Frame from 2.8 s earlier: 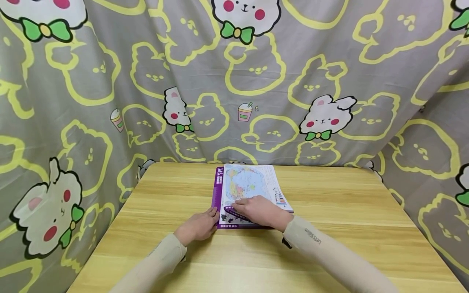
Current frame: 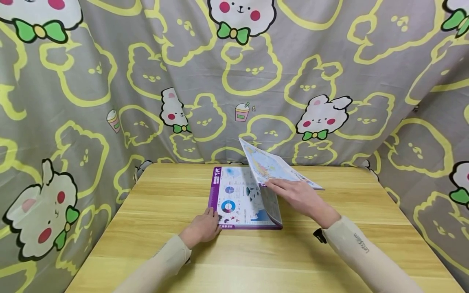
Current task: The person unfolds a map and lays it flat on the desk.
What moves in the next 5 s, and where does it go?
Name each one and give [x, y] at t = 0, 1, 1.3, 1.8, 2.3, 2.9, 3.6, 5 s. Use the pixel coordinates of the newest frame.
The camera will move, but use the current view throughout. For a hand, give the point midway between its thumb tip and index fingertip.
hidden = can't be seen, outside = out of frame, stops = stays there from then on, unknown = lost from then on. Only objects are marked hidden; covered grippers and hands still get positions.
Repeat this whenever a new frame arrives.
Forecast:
purple-edged folding world map: [258, 187] [260, 187] [262, 187] [265, 187] [266, 186] stops
left hand: [218, 222] [212, 221] [212, 221] [211, 222] [207, 221] [201, 221] [193, 220] [184, 219]
right hand: [273, 189] [287, 189] [292, 189] [299, 190] [304, 191] [309, 193] [311, 194] [322, 201]

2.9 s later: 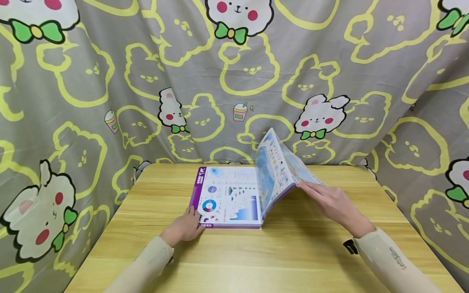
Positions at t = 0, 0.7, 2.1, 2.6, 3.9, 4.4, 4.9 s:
left hand: [200, 221] [192, 220] [182, 219] stops
right hand: [307, 192] [308, 193] [319, 200] [324, 206] [319, 219] stops

